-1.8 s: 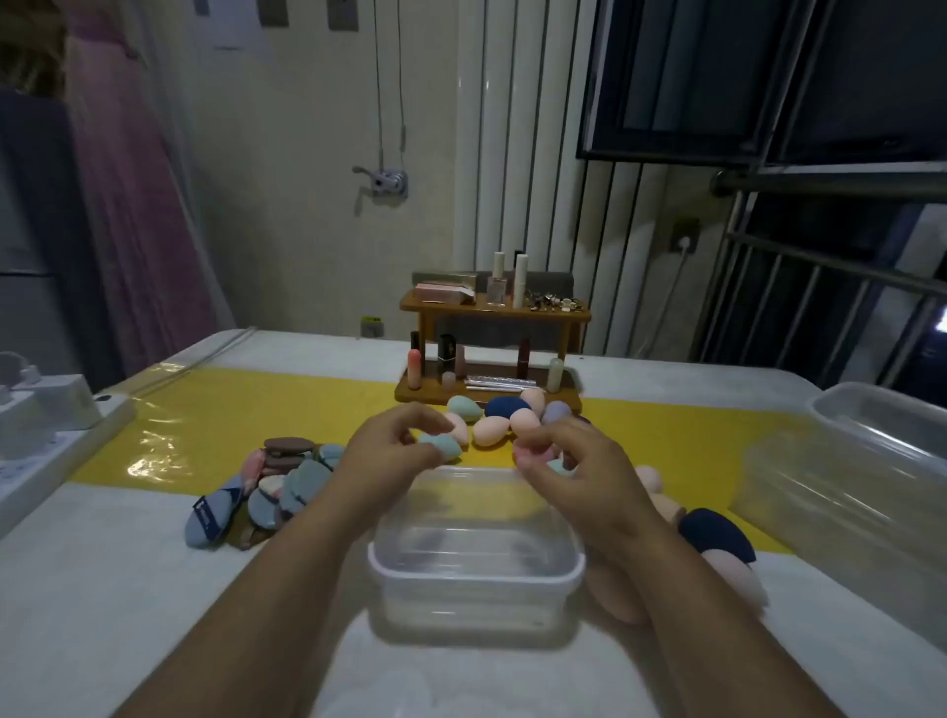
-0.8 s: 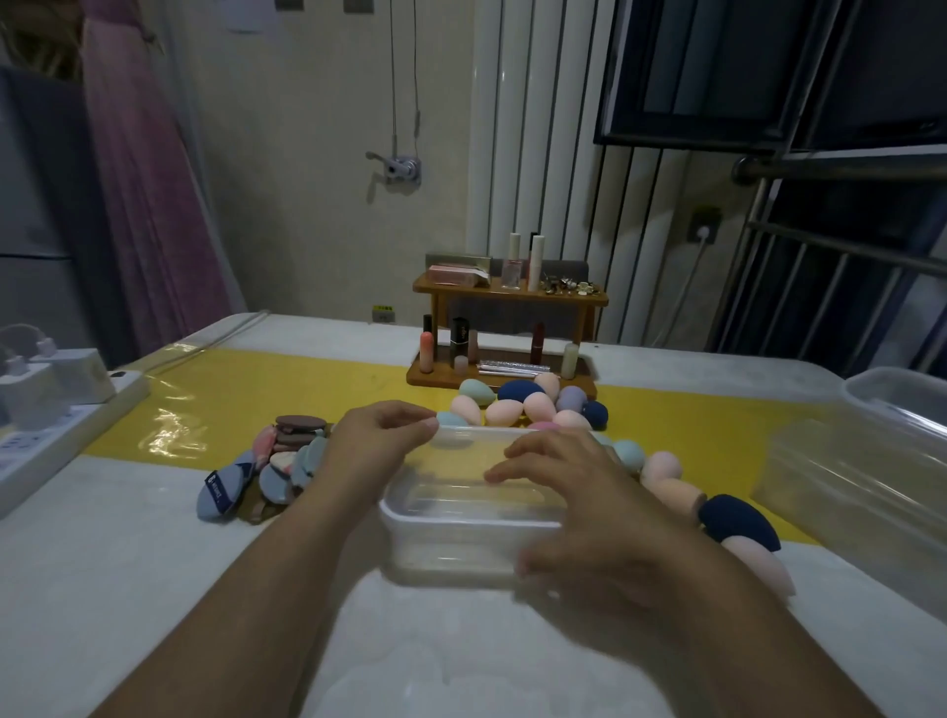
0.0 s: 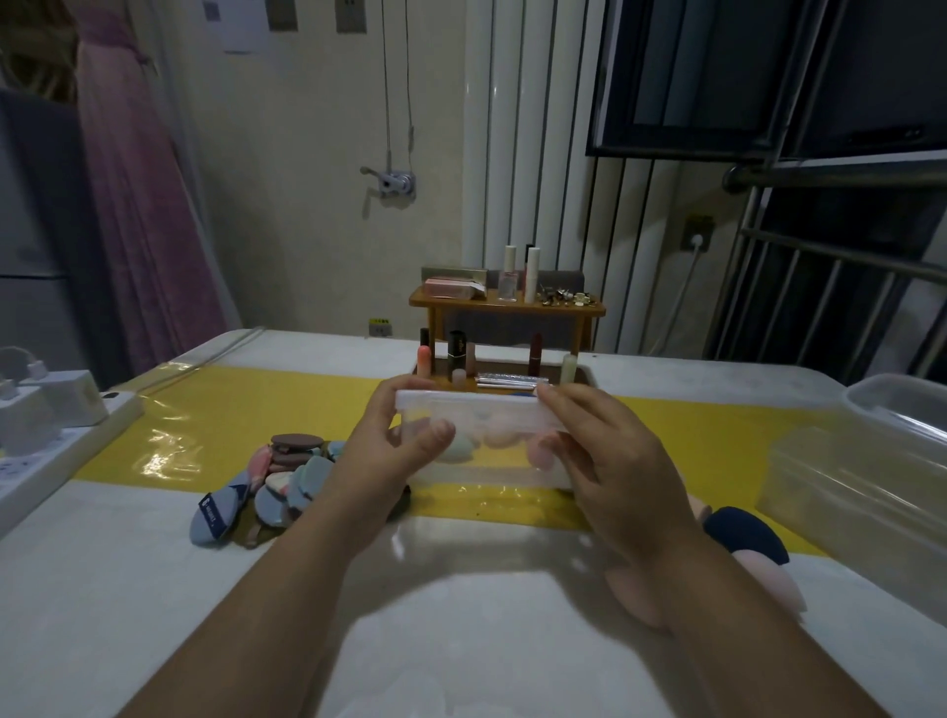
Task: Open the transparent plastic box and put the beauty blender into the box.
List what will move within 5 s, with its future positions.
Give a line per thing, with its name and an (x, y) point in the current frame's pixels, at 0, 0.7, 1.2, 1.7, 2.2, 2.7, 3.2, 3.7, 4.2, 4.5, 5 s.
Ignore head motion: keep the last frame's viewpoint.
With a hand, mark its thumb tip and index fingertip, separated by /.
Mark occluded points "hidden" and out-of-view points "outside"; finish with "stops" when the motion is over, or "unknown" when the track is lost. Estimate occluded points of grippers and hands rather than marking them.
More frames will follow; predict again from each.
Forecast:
transparent plastic box with hinged lid: (482, 438) (484, 423) (483, 446) (483, 453) (496, 450) (491, 499) (493, 507) (494, 499) (496, 490) (499, 491) (492, 498)
left hand: (460, 435)/(442, 386) (453, 448)/(429, 353) (492, 475)/(472, 375) (488, 475)/(476, 381) (447, 477)/(441, 395) (410, 467)/(402, 398) (405, 452)/(393, 438) (424, 452)/(394, 443) (430, 446)/(420, 395) (439, 458)/(428, 391) (438, 462)/(425, 400)
right hand: (549, 426)/(544, 379) (525, 426)/(532, 377) (497, 435)/(517, 382) (506, 428)/(514, 394) (574, 425)/(566, 398) (560, 423)/(588, 394) (570, 421)/(596, 438) (557, 441)/(561, 407) (558, 442)/(551, 408) (580, 448)/(569, 440) (626, 490)/(607, 483)

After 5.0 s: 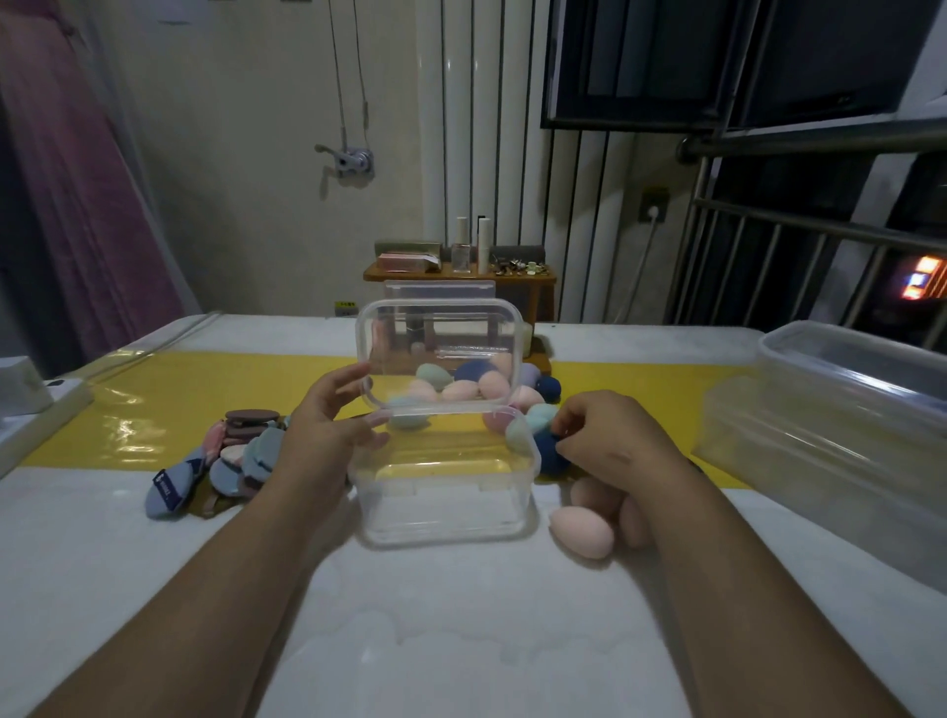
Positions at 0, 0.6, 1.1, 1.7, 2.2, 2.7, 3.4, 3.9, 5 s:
transparent plastic box with hinged lid: (444, 456) (443, 456) (452, 456) (455, 462) (465, 466) stops
navy teardrop beauty blender: (549, 452) (550, 396) (423, 423) (408, 450) stops
mint blue beauty blender: hidden hidden (569, 424) (569, 424) (569, 424) (569, 428) (570, 432) (569, 421) (454, 448)
left hand: (391, 425)/(375, 366) (382, 437)/(376, 368) (383, 434)/(386, 364) (393, 428)/(389, 365) (406, 422)/(399, 364) stops
right hand: (570, 440)/(551, 435) (550, 405)/(551, 370) (430, 420)/(427, 401) (413, 445)/(421, 441) (444, 445)/(424, 434) (536, 399)/(521, 395) (571, 420)/(579, 408) (583, 421)/(578, 402) (462, 438)/(462, 424)

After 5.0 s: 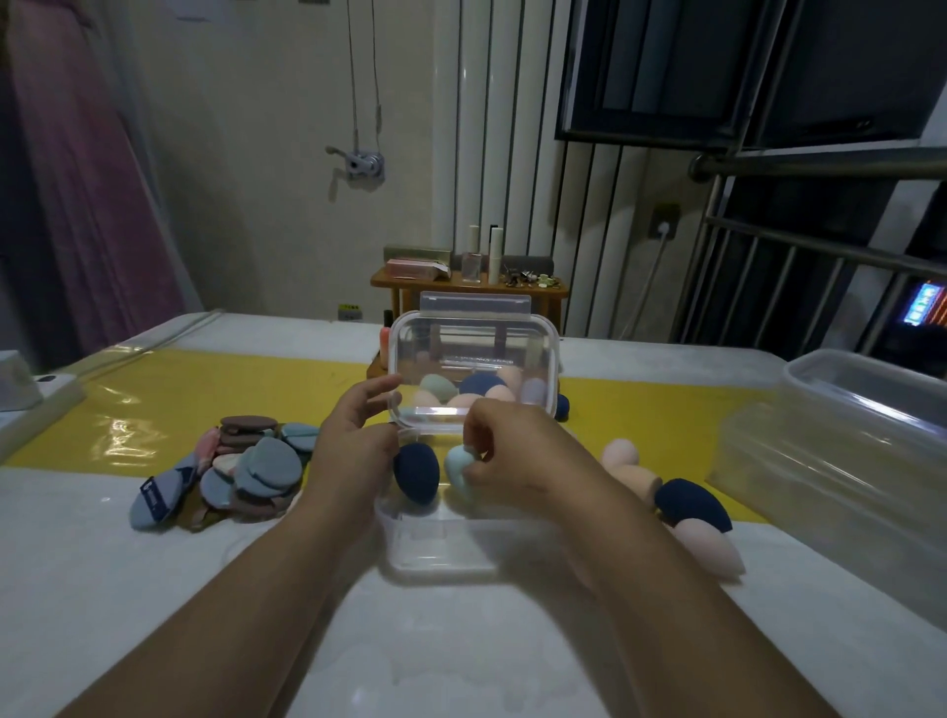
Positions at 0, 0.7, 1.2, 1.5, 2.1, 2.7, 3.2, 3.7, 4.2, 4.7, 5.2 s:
peach angled beauty blender: (636, 484) (636, 484) (624, 485) (618, 485) (604, 472) (530, 428) (507, 432) (491, 461) (493, 478) stops
right hand: (468, 458)/(469, 443) (470, 454)/(460, 446) (571, 423)/(559, 423) (620, 454)/(600, 445) (613, 465)/(602, 445) (505, 432)/(502, 395) (499, 430)/(502, 411) (496, 442)/(492, 426) (491, 452)/(490, 440) (500, 455)/(497, 444) (611, 448)/(604, 433)

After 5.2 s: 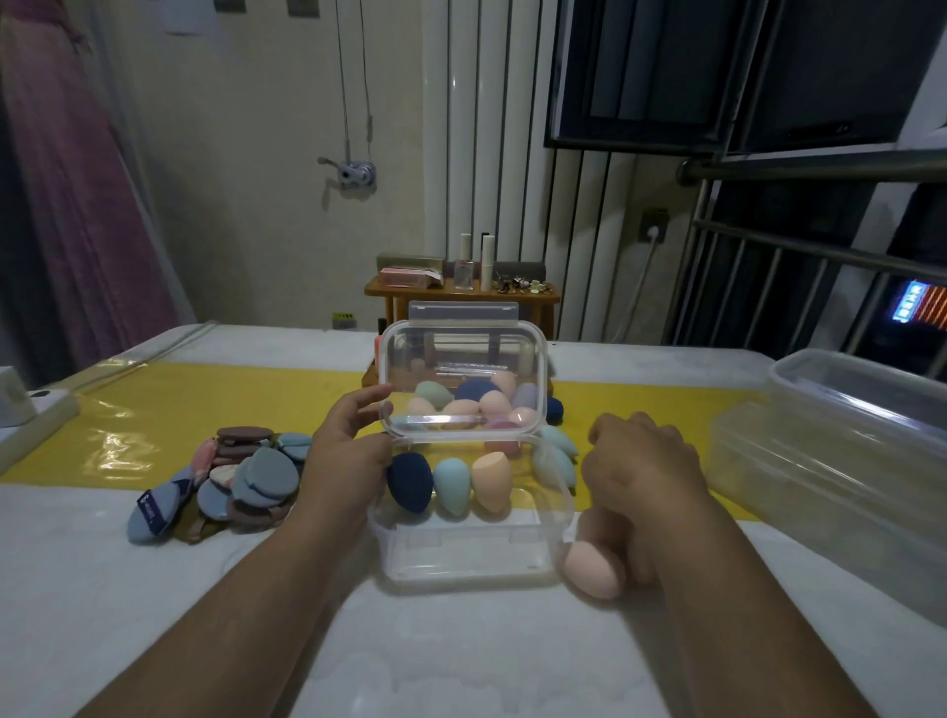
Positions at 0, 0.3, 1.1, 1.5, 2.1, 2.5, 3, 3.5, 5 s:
navy angled beauty blender: hidden hidden (600, 420) (529, 445) (514, 458) (520, 490) (514, 473) (519, 489) (520, 487)
pale pink beauty blender: (615, 455) (615, 455) (615, 455) (615, 455) (615, 455) (615, 455) (615, 455) hidden (590, 434)
right hand: (604, 450)/(597, 435) (618, 459)/(627, 444) (617, 427)/(592, 397) (531, 428)/(519, 408) (512, 468)/(500, 445) (487, 462)/(509, 462) (519, 478)/(506, 461) (526, 489)/(525, 469) (600, 420)/(587, 401)

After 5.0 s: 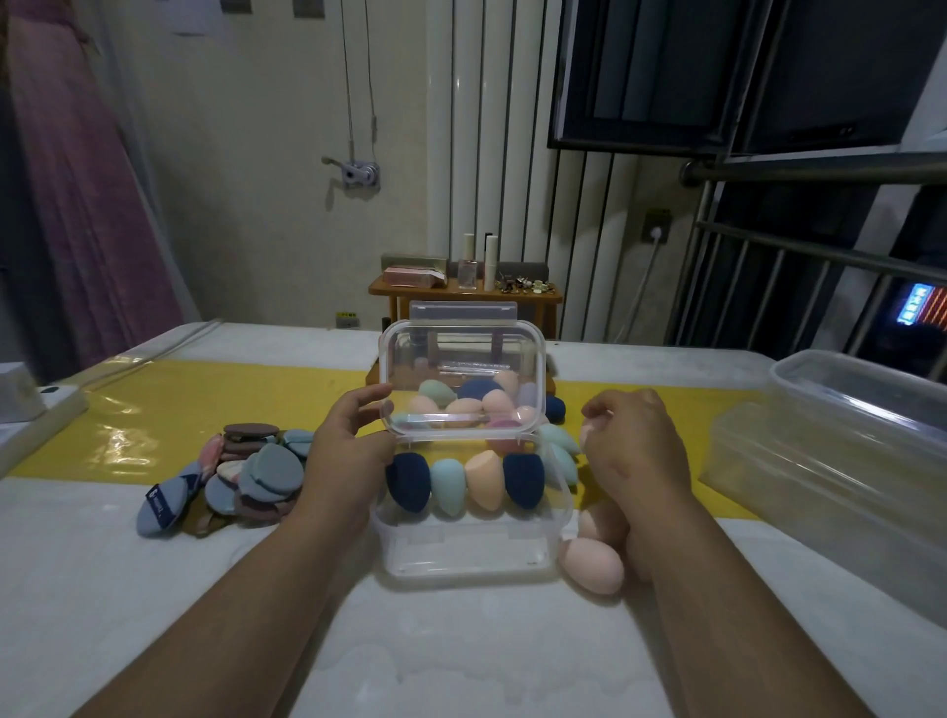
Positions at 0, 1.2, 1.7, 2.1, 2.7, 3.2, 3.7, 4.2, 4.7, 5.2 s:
pale pink beauty blender: (592, 432) (431, 445) (423, 474) (409, 501) (401, 503) (405, 502) (397, 504) stops
pale pink beauty blender: (602, 524) hidden hidden hidden hidden hidden hidden (602, 523) (584, 471) (485, 437)
left hand: (401, 427)/(394, 382) (393, 437)/(403, 385) (383, 448)/(401, 386) (385, 446)/(401, 386) (386, 442)/(401, 387) stops
right hand: (601, 419)/(589, 401) (426, 439)/(433, 405) (428, 460)/(428, 443) (404, 496)/(409, 485) (414, 501)/(403, 500) (420, 501)/(420, 497) (484, 458)/(485, 459) (588, 512)/(577, 492) (589, 462)/(559, 459) (484, 436)/(485, 415)

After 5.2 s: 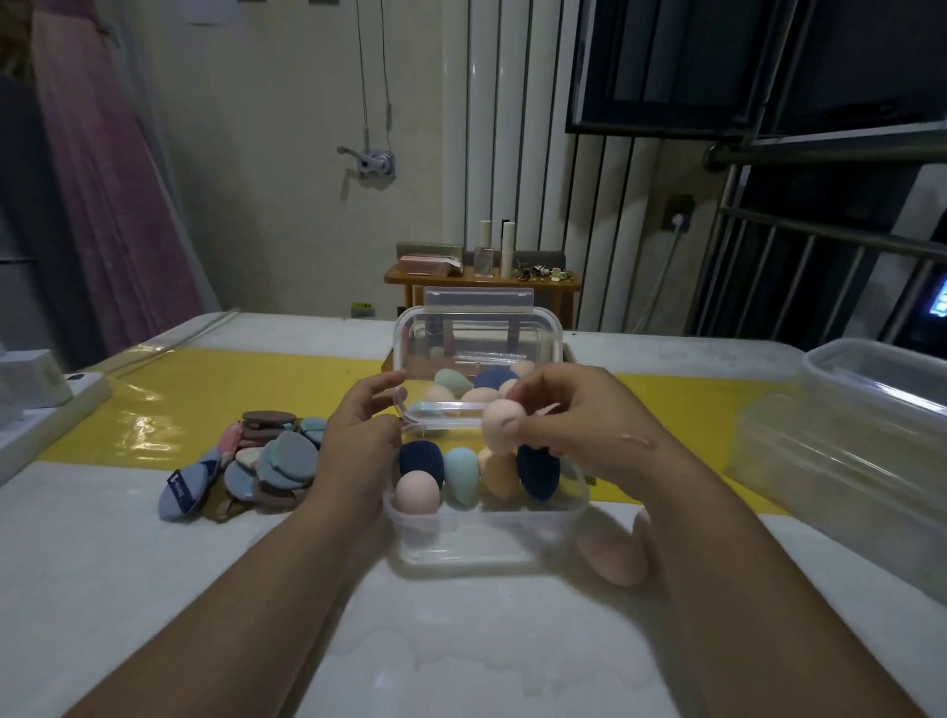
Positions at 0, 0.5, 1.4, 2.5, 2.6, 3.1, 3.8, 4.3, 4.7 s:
pale pink beauty blender: (503, 426) (462, 491) (456, 494) stops
pale pink beauty blender: (647, 536) (647, 536) (647, 536) (647, 536) (647, 536) (663, 539) (561, 420) (495, 479) (492, 492)
right hand: (502, 425)/(502, 404) (463, 484)/(482, 465) (463, 492)/(470, 484) (557, 448)/(547, 443) (589, 456)/(573, 456) (629, 521)/(633, 504) (562, 414)/(546, 384) (498, 468)/(486, 441) (492, 486)/(490, 468)

